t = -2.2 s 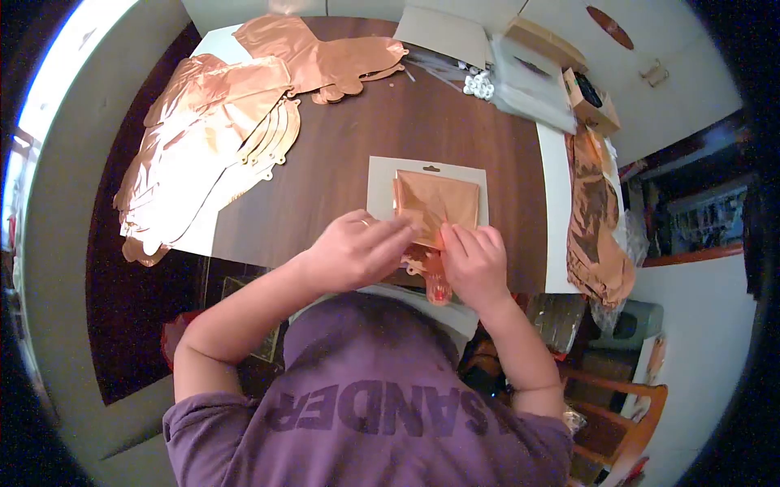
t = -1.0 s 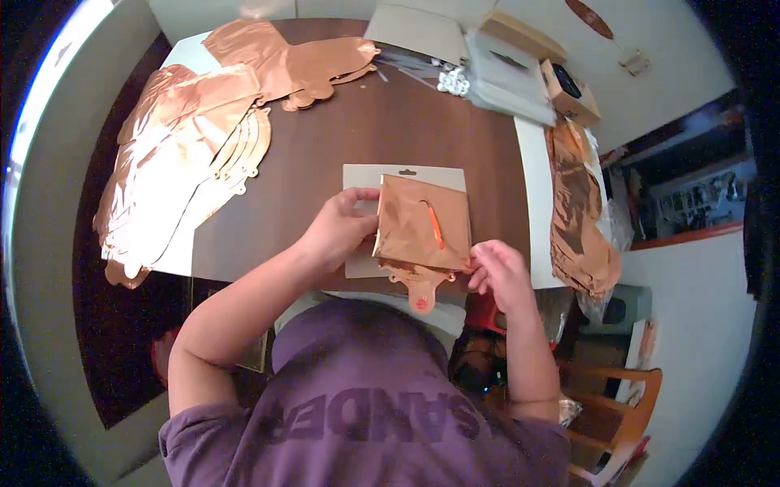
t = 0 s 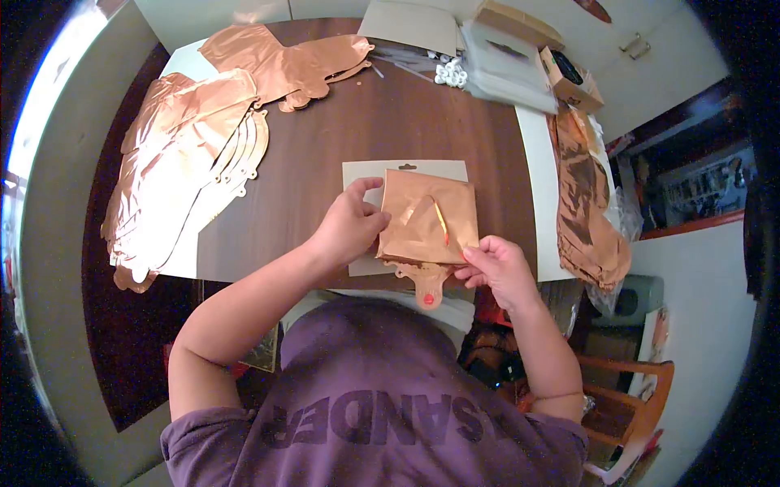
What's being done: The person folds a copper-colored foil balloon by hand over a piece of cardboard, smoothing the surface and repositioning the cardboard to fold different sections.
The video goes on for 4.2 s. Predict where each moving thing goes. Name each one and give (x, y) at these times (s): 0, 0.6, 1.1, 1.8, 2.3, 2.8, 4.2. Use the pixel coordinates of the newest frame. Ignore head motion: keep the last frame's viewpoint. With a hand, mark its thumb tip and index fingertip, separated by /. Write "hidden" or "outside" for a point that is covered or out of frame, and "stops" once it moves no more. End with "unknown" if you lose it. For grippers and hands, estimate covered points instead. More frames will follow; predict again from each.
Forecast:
left hand: (387, 217)/(378, 187) (388, 219)/(379, 185) (389, 220)/(378, 187) (394, 218)/(380, 181) (390, 226)/(376, 180) (391, 227)/(376, 180) (387, 215)/(377, 167)
right hand: (465, 246)/(466, 256) (405, 273)/(420, 229) (382, 301)/(383, 248) (407, 258)/(406, 232) (424, 260)/(422, 234) (427, 257)/(424, 232) (431, 257)/(430, 229)

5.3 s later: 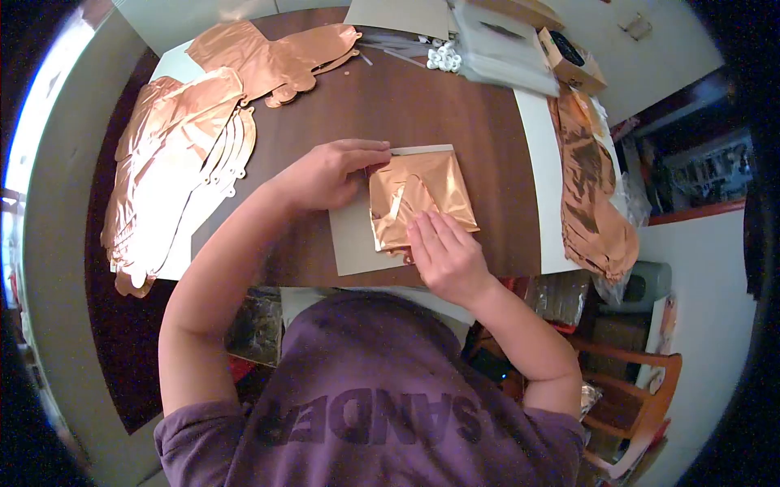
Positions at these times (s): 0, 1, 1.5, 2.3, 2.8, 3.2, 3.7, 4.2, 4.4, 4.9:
left hand: (359, 174)/(385, 158) (406, 220)/(389, 164) (397, 218)/(392, 165) (399, 221)/(394, 165) (404, 208)/(397, 156) (421, 203)/(420, 154) (418, 203)/(416, 153) (417, 212)/(423, 160) (418, 215)/(421, 162) (419, 220)/(422, 163)
right hand: (417, 252)/(417, 223) (415, 250)/(415, 226) (411, 241)/(417, 204) (413, 201)/(429, 155) (478, 243)/(476, 250) (463, 241)/(456, 254) (453, 223)/(442, 232) (450, 214)/(446, 228) (447, 210)/(453, 227) (450, 202)/(451, 210)

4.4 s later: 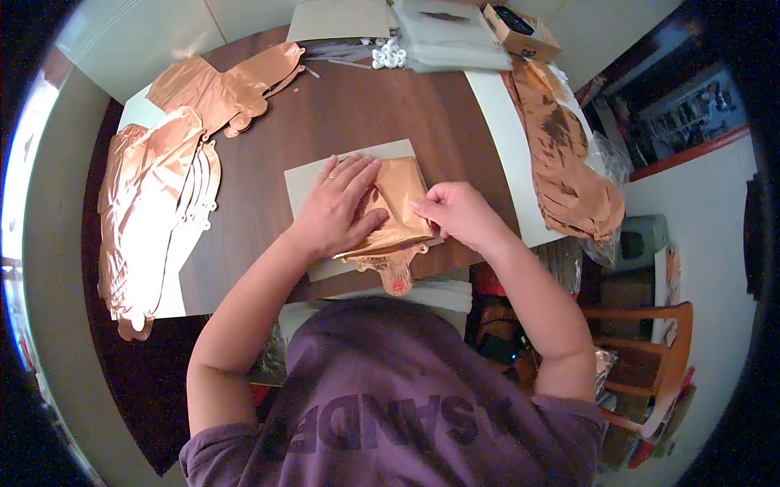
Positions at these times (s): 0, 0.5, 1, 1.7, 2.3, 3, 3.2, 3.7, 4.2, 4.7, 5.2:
copper foil balloon: (388, 209) (385, 210) (382, 211) (383, 210) (381, 210) (373, 212) (372, 210) (367, 211) stops
left hand: (382, 214)/(376, 162) (385, 220)/(377, 163) (403, 232)/(378, 163) (400, 233)/(382, 167) (393, 224)/(384, 165) (394, 238)/(359, 165) (392, 245)/(361, 174) (326, 244)/(297, 188) (343, 239)/(317, 189) (323, 231)/(310, 187) (369, 224)/(344, 169)
right hand: (411, 204)/(422, 219) (414, 196)/(416, 204) (418, 197)/(415, 181) (418, 202)/(415, 172) (378, 207)/(393, 159) (378, 212)/(390, 161) unknown

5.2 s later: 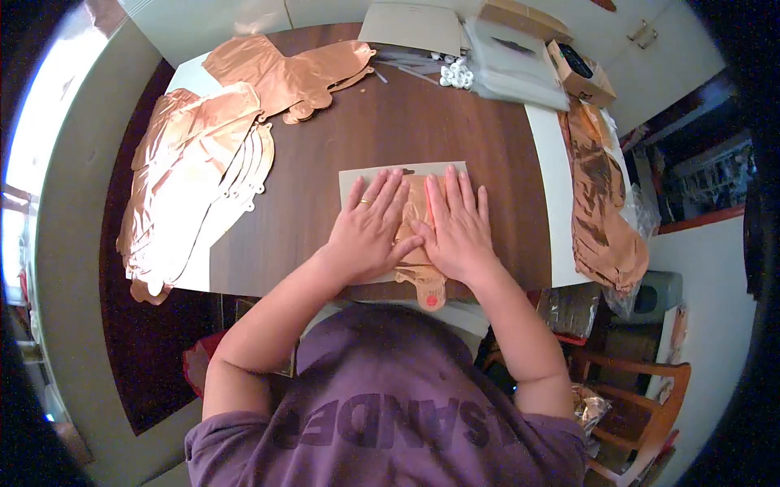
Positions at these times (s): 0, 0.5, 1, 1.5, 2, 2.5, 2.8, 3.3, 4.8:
copper foil balloon: (416, 224) (412, 225) (419, 225) (419, 225) (421, 224) (423, 223) (418, 219) (402, 174) (415, 211)
left hand: (418, 238)/(403, 180) (343, 198)/(341, 162) (342, 211)/(345, 173) (340, 213)/(345, 176) (380, 268)/(390, 224) (373, 218)/(371, 182) (364, 207)/(391, 218) (370, 136)/(379, 123) (379, 272)/(374, 228)
right hand: (415, 222)/(435, 175) (424, 216)/(438, 173) (517, 205)/(504, 190) (473, 218)/(474, 195) (445, 278)/(447, 228) (467, 226)/(462, 208) (503, 212)/(498, 195) (473, 258)/(454, 247) (458, 246)/(456, 234)

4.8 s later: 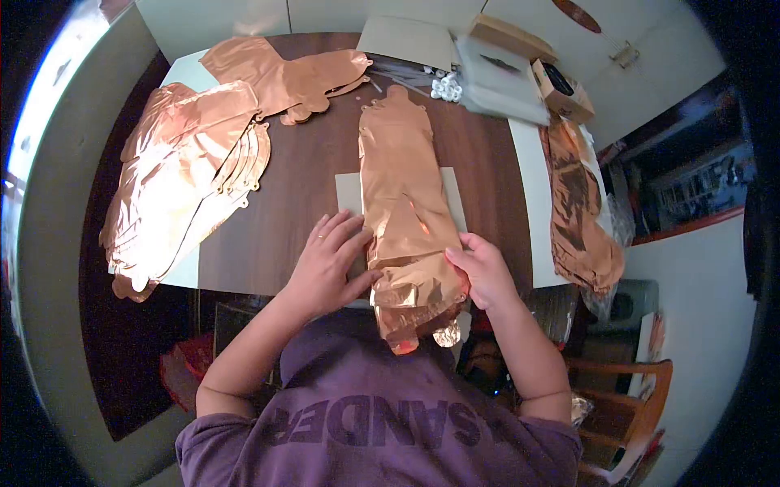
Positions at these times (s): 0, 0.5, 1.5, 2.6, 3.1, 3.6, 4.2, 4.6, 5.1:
left hand: (372, 270)/(369, 227) (369, 246)/(357, 213) (374, 251)/(346, 198) (384, 253)/(361, 196) (367, 228)/(370, 192) (382, 259)/(386, 242) (359, 199)/(360, 186) (404, 215)/(415, 188) (385, 152)/(387, 120)
right hand: (446, 247)/(443, 236) (449, 252)/(446, 259) (454, 229)/(449, 231) (407, 259)/(437, 212) (398, 269)/(431, 219) (398, 268)/(432, 216) (381, 269)/(427, 210) stops

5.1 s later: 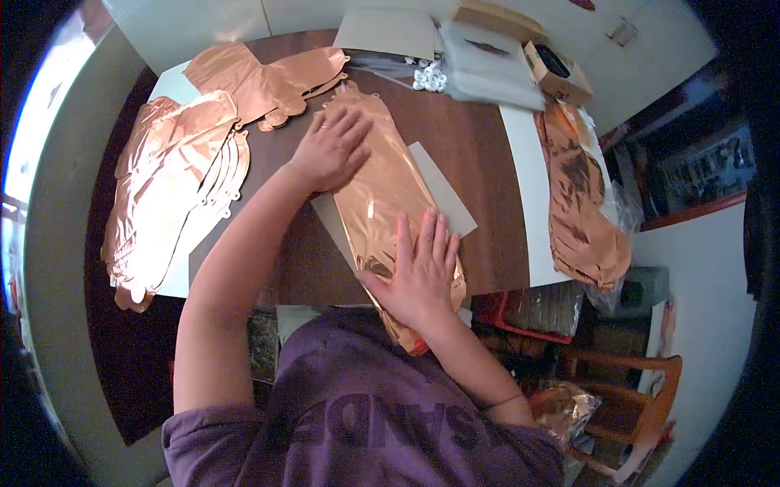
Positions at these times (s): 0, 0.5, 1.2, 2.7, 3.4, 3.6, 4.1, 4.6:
copper foil balloon: (386, 207) (383, 214) (396, 227) (384, 212) (382, 207) (378, 209) (374, 197) (383, 209)
left hand: (365, 151)/(366, 117) (370, 280)/(340, 216) (348, 260)/(351, 195) (349, 253)/(345, 202) (354, 233)/(348, 188) (360, 243)/(357, 205) (366, 246)/(364, 213) (349, 177)/(329, 170)
right hand: (362, 271)/(408, 213) (462, 259)/(473, 231) (444, 301)/(443, 316) (372, 261)/(376, 211) (370, 264)/(378, 209) (388, 193)/(395, 169) (364, 242)/(381, 192) (357, 264)/(387, 206)

